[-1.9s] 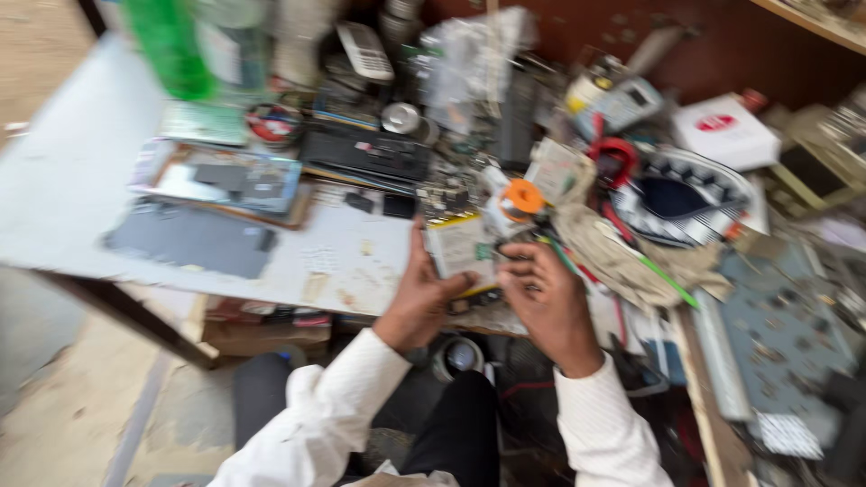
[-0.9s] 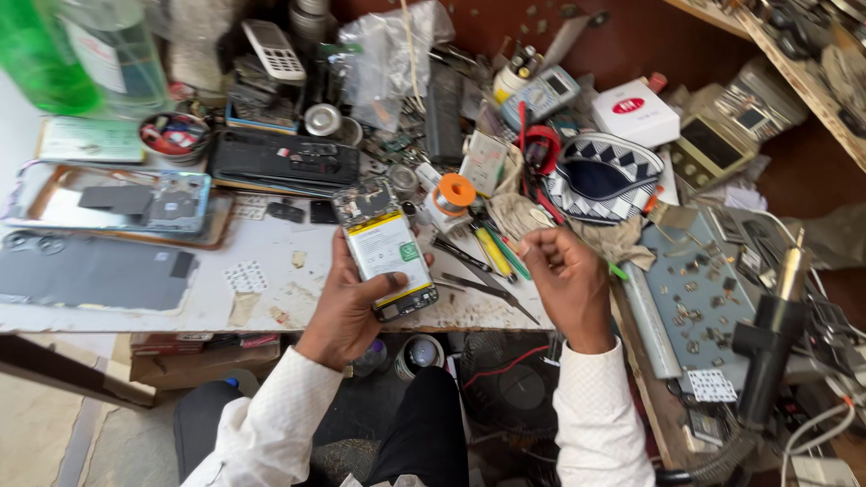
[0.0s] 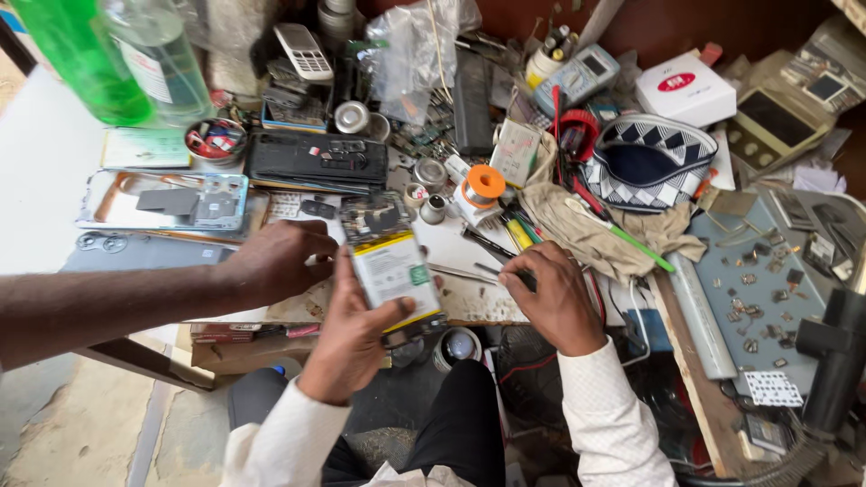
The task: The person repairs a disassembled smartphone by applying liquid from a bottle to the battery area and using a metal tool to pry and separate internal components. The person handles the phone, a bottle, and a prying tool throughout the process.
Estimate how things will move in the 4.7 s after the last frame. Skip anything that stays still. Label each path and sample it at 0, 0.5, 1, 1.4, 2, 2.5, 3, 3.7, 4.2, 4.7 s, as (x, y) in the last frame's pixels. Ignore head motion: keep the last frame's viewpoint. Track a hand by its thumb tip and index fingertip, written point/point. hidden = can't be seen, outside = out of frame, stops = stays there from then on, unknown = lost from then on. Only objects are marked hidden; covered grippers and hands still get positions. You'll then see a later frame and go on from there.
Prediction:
opened smartphone with exposed battery: (392, 266) (416, 233) stops
thin dark metal prying blade: (498, 273) (490, 283) (478, 284) (477, 285) (469, 275) (473, 281) (460, 266) (463, 269) stops
left hand: (412, 307)/(370, 228) (440, 264)/(399, 197) (439, 262)/(393, 199) (438, 260)/(395, 197) (434, 261)/(384, 197) (434, 262)/(398, 194) (434, 259)/(392, 193) (430, 264)/(401, 189) (436, 260)/(393, 191) (438, 262)/(395, 191)
right hand: (509, 273)/(515, 264) (486, 281)/(488, 270) (468, 283)/(467, 268) (468, 286)/(468, 271) (471, 280)/(466, 259) (470, 288)/(465, 273) (465, 282)/(460, 266) (465, 289)/(462, 271) stops

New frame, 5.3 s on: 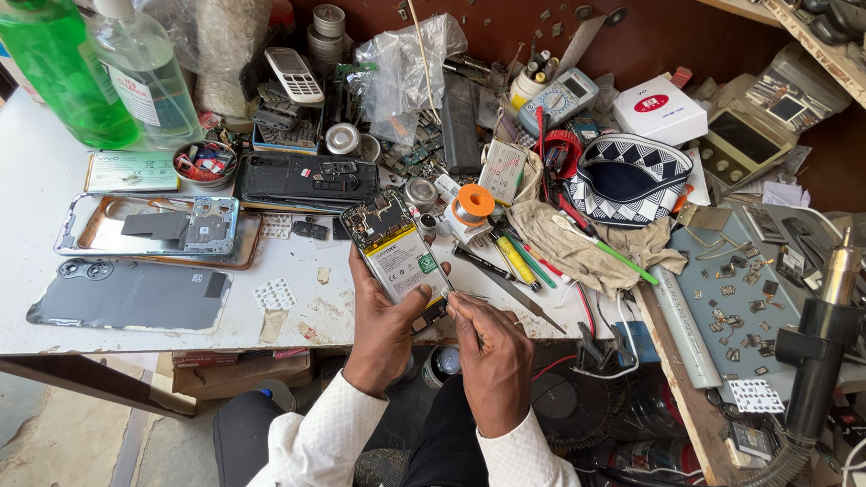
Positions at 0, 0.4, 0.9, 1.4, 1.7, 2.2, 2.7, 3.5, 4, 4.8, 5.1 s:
thin dark metal prying blade: (456, 300) (467, 313) (460, 312) (466, 313) (460, 314) (453, 308) (480, 285) hidden hidden hidden hidden
left hand: (429, 289)/(378, 226) (427, 291)/(373, 228) (425, 290)/(362, 232) (422, 291)/(356, 234) (423, 293)/(358, 236) (421, 295)/(355, 239) (422, 289)/(361, 232) (430, 301)/(366, 240) (426, 305)/(371, 238) (427, 304)/(366, 244) (426, 302)/(362, 243)
right hand: (459, 314)/(454, 298) (461, 318)/(460, 297) (454, 310)/(452, 293) (453, 309)/(454, 293) (455, 314)/(451, 294) (448, 306)/(446, 286) (480, 292)/(478, 282) (450, 293)/(454, 267) (454, 288)/(464, 269) (450, 293)/(455, 285) (449, 289)/(456, 290)

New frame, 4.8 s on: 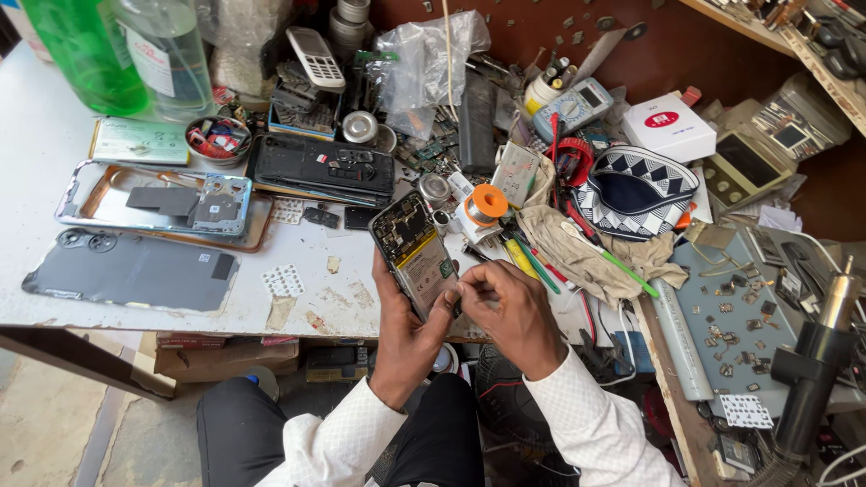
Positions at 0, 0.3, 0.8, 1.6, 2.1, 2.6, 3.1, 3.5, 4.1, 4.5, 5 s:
left hand: (443, 299)/(387, 234) (442, 296)/(383, 233) (440, 294)/(383, 235) (441, 295)/(388, 234) (445, 301)/(398, 239) (446, 302)/(398, 238) (446, 296)/(405, 229) (445, 297)/(398, 230) (440, 302)/(400, 237) (433, 309)/(391, 234) (433, 313)/(391, 232)
right hand: (465, 289)/(470, 282) (464, 285)/(469, 286) (460, 286)/(474, 247) (462, 284)/(475, 259) (459, 270)/(464, 264) (462, 266)/(461, 270) (464, 265)/(467, 255) (453, 292)/(463, 255) (459, 273)/(451, 260) (455, 299)/(463, 259) (444, 287)/(455, 255)

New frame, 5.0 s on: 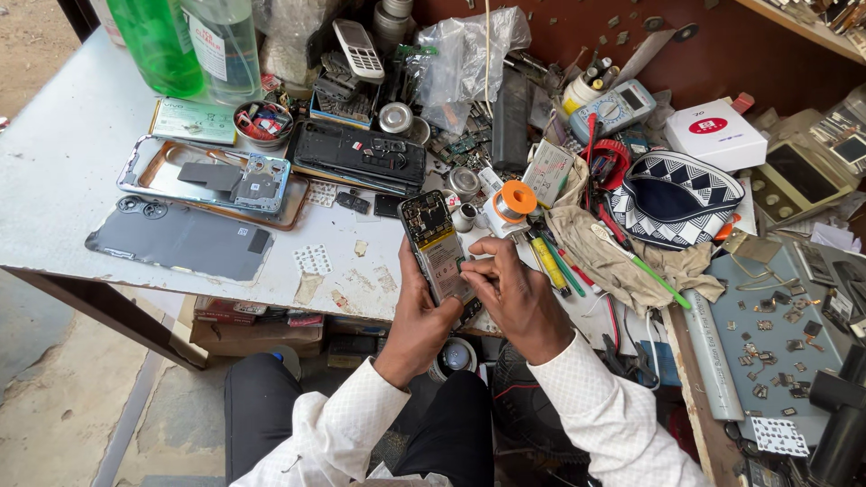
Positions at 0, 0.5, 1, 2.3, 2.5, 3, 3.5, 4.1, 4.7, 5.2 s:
opened smartphone with exposed battery: (440, 257) (436, 256) (436, 258) (436, 257) (436, 257) (434, 261) (427, 264) (473, 371) (460, 438) (465, 475)
left hand: (456, 303)/(420, 221) (456, 301)/(418, 220) (459, 304)/(416, 221) (455, 303)/(414, 223) (456, 284)/(415, 224) (451, 281)/(409, 227) (443, 286)/(398, 241) (450, 394)/(441, 354) (431, 428)/(432, 429) (439, 468)/(446, 415)
right hand: (469, 278)/(482, 248) (464, 275)/(480, 256) (465, 279)/(473, 242) (469, 274)/(487, 242) (473, 272)/(500, 248) (482, 264)/(507, 249) (478, 291)/(482, 261) (498, 338)/(514, 287) (482, 404)/(498, 363) (477, 429)/(482, 396)

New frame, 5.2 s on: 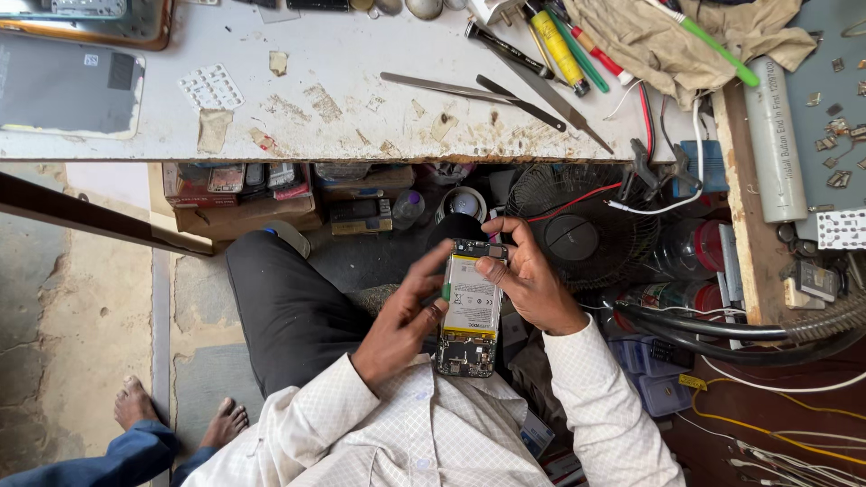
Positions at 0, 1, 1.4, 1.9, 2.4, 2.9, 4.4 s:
opened smartphone with exposed battery: (472, 308) (459, 286) (454, 282) (450, 287) (455, 286) (457, 285) (448, 289)
left hand: (443, 306)/(445, 253) (443, 292)/(449, 257) (442, 271)/(444, 247) (431, 258)/(441, 253) (438, 263)/(447, 245) (440, 264)/(450, 253) (429, 268)/(433, 253)
right hand: (481, 263)/(485, 230) (450, 284)/(459, 280) (438, 278)/(450, 279) (436, 282)/(443, 281) (440, 283)/(459, 280) (438, 281)/(463, 281) (424, 277)/(439, 288)

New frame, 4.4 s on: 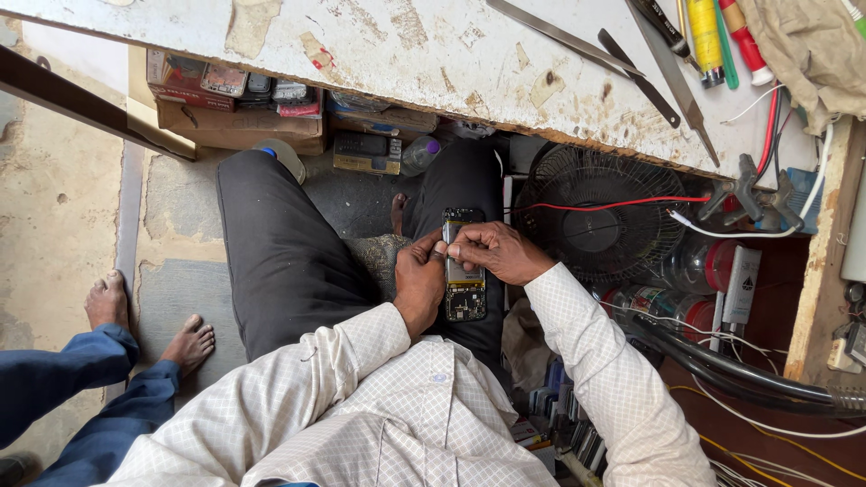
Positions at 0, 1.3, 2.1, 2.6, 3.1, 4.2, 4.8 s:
opened smartphone with exposed battery: (464, 264) (467, 264) (469, 263) (467, 262) (466, 261) (412, 127) outside
left hand: (448, 237)/(454, 221) (473, 259)/(464, 210) (461, 242)/(465, 206) (458, 237)/(461, 207) (456, 244)/(463, 213) (420, 217)/(393, 88) (421, 23)/outside
right hand: (442, 247)/(454, 261) (440, 248)/(455, 259) (441, 245)/(445, 257) (442, 245)/(441, 258) (450, 244)/(473, 248) (483, 204)/(485, 175) (470, 70)/(466, 71)

